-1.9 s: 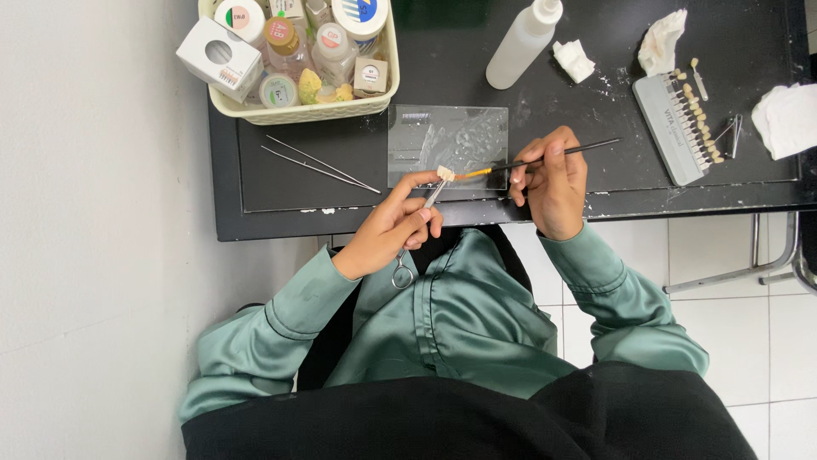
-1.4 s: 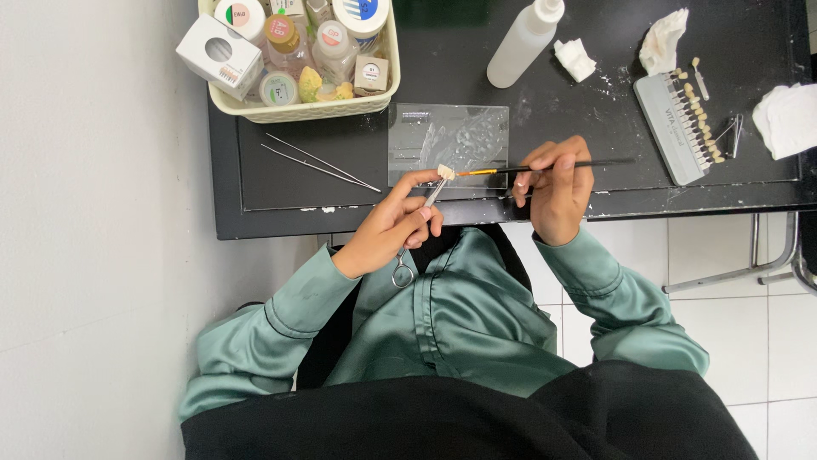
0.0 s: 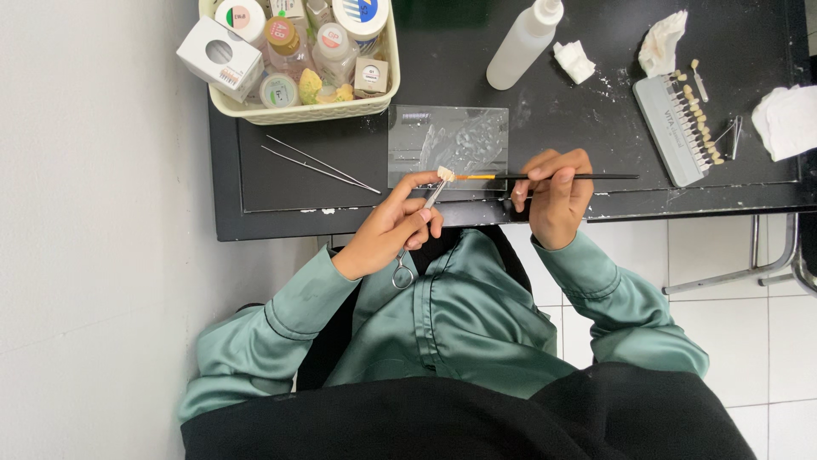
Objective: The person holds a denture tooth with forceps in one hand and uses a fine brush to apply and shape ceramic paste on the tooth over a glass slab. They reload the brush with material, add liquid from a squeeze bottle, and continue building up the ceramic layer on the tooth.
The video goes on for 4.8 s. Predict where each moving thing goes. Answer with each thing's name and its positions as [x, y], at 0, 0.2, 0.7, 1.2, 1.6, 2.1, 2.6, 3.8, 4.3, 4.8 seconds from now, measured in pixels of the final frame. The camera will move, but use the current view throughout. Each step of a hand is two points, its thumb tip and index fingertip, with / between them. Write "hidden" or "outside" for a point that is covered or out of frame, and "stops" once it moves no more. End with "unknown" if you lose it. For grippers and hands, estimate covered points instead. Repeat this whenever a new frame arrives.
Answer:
fine black brush with gold ferrule: [545, 176] [542, 183] [537, 184] [540, 169] [534, 166] [533, 162] [539, 162] [533, 177] [529, 175] [535, 163]
right hand: [567, 173]/[543, 174] [562, 172]/[539, 176] [555, 179]/[533, 178] [563, 165]/[539, 168] [558, 158]/[536, 164] [553, 151]/[532, 162] [565, 153]/[541, 163] [552, 168]/[529, 175] [546, 171]/[522, 176] [559, 156]/[537, 161]

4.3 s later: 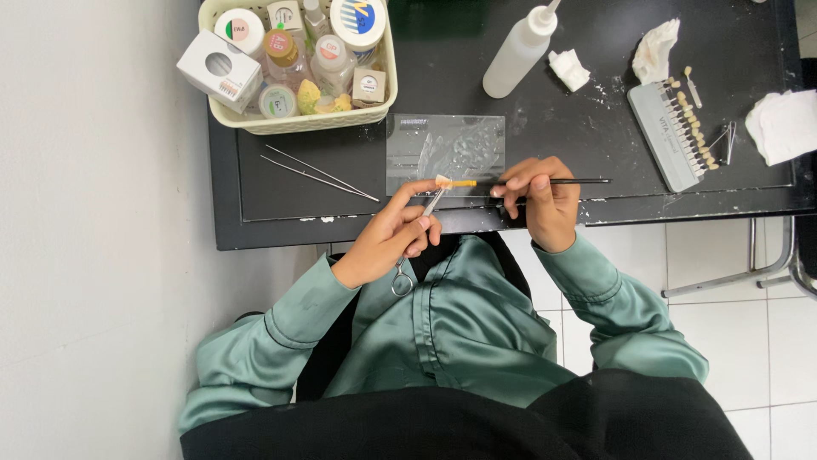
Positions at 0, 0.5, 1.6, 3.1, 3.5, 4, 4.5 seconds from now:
fine black brush with gold ferrule: [526, 181] [533, 169] [516, 146] [503, 148] [506, 150] [496, 170] [538, 151]
steel ring-handled forceps: [416, 233] [417, 232] [382, 195] stops
small ivory denture tooth piece: [443, 181] [442, 180] [378, 126] stops
left hand: [426, 220]/[442, 188] [426, 219]/[439, 187] [380, 170]/[391, 165] stops
right hand: [543, 177]/[520, 182] [556, 162]/[534, 167] [540, 148]/[546, 144] [524, 152]/[545, 147] [527, 152]/[547, 146] [521, 164]/[539, 157] [559, 145]/[579, 145]

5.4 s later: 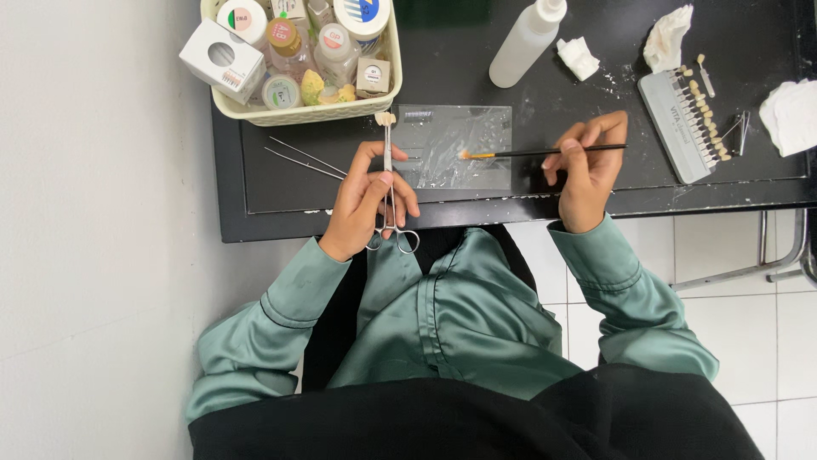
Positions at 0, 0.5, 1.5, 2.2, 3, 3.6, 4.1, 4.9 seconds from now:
fine black brush with gold ferrule: [543, 151] [551, 142] [520, 164] [543, 144] [541, 158] [540, 158] [546, 150] [545, 159]
steel ring-handled forceps: [388, 185] [390, 186] [402, 208] [411, 223] [414, 229] stops
small ivory denture tooth piece: [384, 118] [388, 119] [434, 149] [451, 171] [461, 188] stops
left hand: [388, 171]/[400, 157] [388, 171]/[405, 159] [417, 196]/[440, 180] [428, 214]/[449, 193] [430, 225]/[452, 203] stops
right hand: [572, 134]/[591, 140] [577, 130]/[599, 136] [551, 157]/[577, 161] [592, 144]/[585, 145] [615, 132]/[585, 144] [610, 131]/[584, 142] [618, 125]/[588, 140] [619, 127]/[588, 144]

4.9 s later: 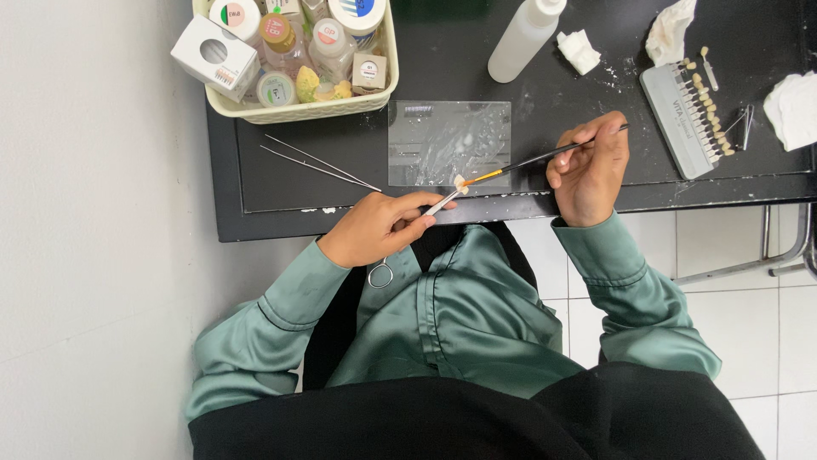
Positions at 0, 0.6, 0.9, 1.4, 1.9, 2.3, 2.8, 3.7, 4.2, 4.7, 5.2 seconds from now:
fine black brush with gold ferrule: [545, 155] [551, 150] [547, 151] [547, 155] [548, 156] [548, 157] [548, 154] [532, 156] [520, 189] [508, 189] [513, 191]
small ivory denture tooth piece: [461, 184] [460, 183] [460, 183] [459, 183] [462, 181] [462, 181] [462, 181] [418, 153] [412, 196] [415, 183] [416, 186]
left hand: [430, 222]/[450, 201] [429, 222]/[450, 200] [430, 221]/[450, 200] [430, 221]/[451, 200] [430, 221]/[451, 200] [429, 221]/[450, 201] [429, 220]/[450, 200] [414, 200]/[420, 199] [424, 219]/[430, 213] [422, 213]/[431, 200] [425, 214]/[432, 198]
right hand: [620, 122]/[589, 139] [625, 118]/[593, 138] [622, 119]/[591, 134] [622, 117]/[590, 139] [620, 117]/[587, 141] [619, 118]/[588, 139] [618, 118]/[590, 136] [551, 163]/[571, 156] [541, 195]/[561, 183] [527, 195]/[550, 187] [529, 196]/[552, 188]

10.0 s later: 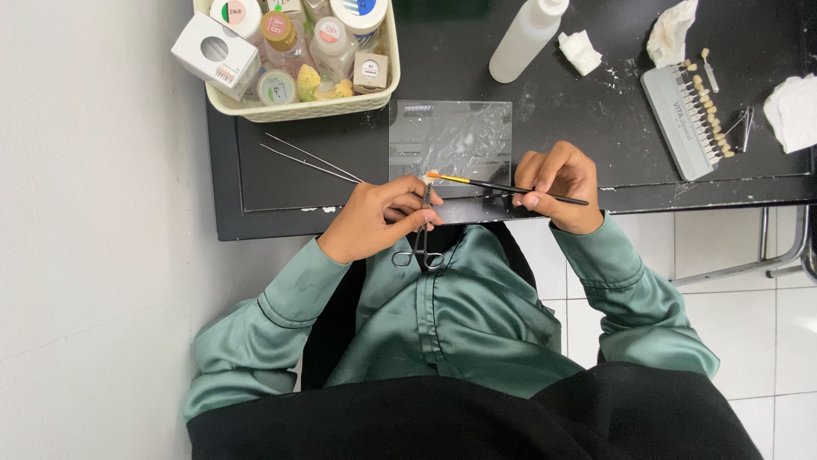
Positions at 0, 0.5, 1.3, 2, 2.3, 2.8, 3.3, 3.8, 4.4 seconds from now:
small ivory denture tooth piece: [429, 178] [430, 178] [432, 178] [422, 180] [418, 180] [412, 182] [405, 183] [412, 183] [421, 183]

